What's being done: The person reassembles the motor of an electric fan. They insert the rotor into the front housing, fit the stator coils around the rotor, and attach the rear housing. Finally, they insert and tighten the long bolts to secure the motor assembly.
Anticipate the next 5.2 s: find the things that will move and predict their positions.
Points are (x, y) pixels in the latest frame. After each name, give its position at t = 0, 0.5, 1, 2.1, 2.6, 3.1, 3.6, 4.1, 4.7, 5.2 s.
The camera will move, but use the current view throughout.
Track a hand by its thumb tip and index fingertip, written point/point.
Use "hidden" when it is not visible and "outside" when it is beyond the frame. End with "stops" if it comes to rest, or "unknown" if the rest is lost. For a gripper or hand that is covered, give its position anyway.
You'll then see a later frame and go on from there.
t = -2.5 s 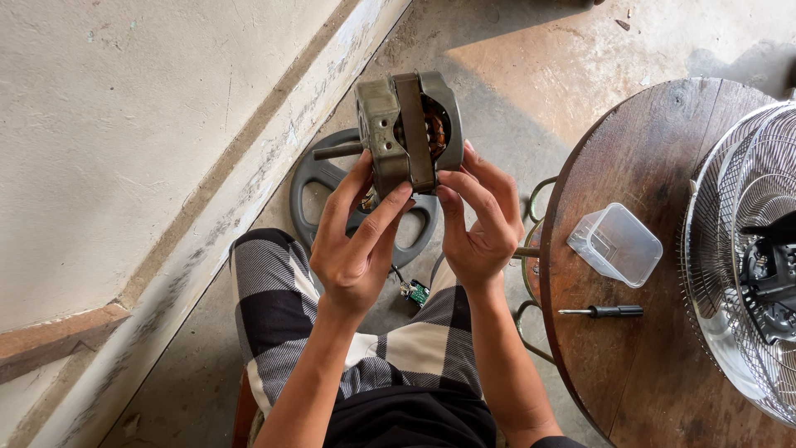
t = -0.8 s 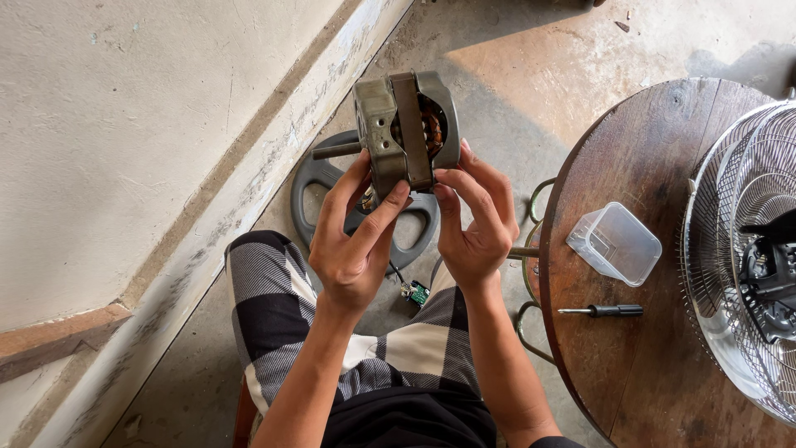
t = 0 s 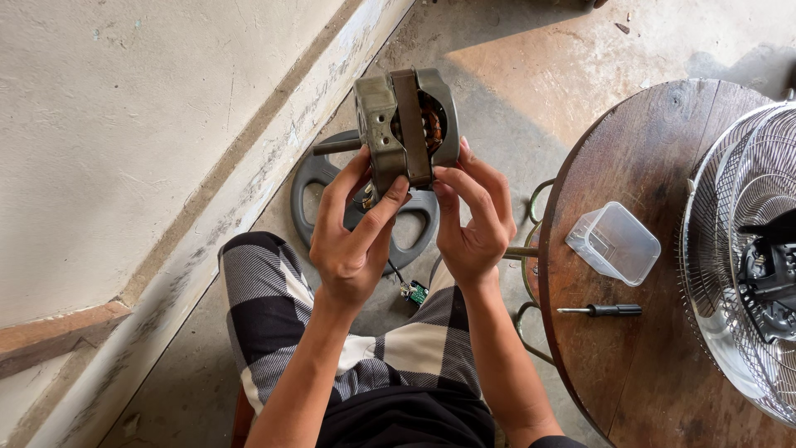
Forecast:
left hand: (404, 198)/(406, 181) (402, 198)/(390, 173) (403, 201)/(407, 184) (398, 204)/(407, 183) (398, 202)/(399, 177) (399, 206)/(404, 185) (397, 199)/(395, 177) (398, 203)/(405, 184) stops

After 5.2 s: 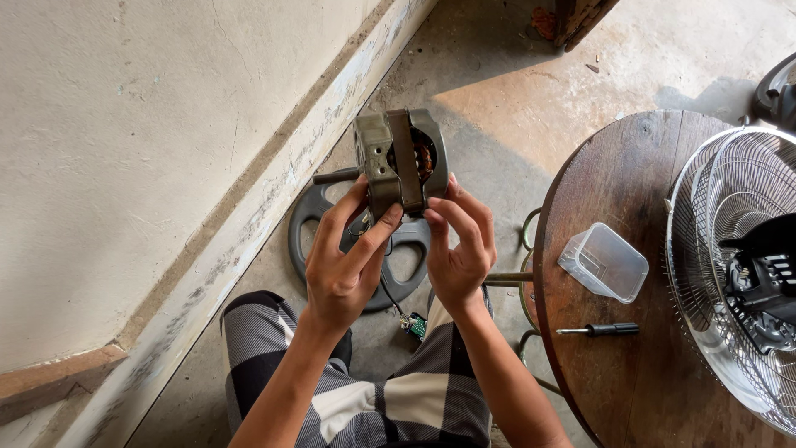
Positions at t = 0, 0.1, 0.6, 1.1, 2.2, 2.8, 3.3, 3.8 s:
black-handled screwdriver: (599, 330) (599, 330) (599, 330) (599, 330) (599, 330) (602, 346) (605, 356) (520, 360)
left hand: (394, 229)/(399, 209) (393, 229)/(400, 209) (396, 229)/(403, 208) (396, 235)/(381, 213) (595, 367)/(604, 347) (570, 350)/(575, 337) (581, 357)/(592, 346) (509, 375)/(513, 352)
right hand: (430, 207)/(436, 198) (433, 206)/(436, 197) (439, 205)/(439, 193) (435, 222)/(451, 194) (631, 364)/(642, 347) (599, 353)/(604, 334) (598, 363)/(607, 344) (516, 375)/(517, 349)

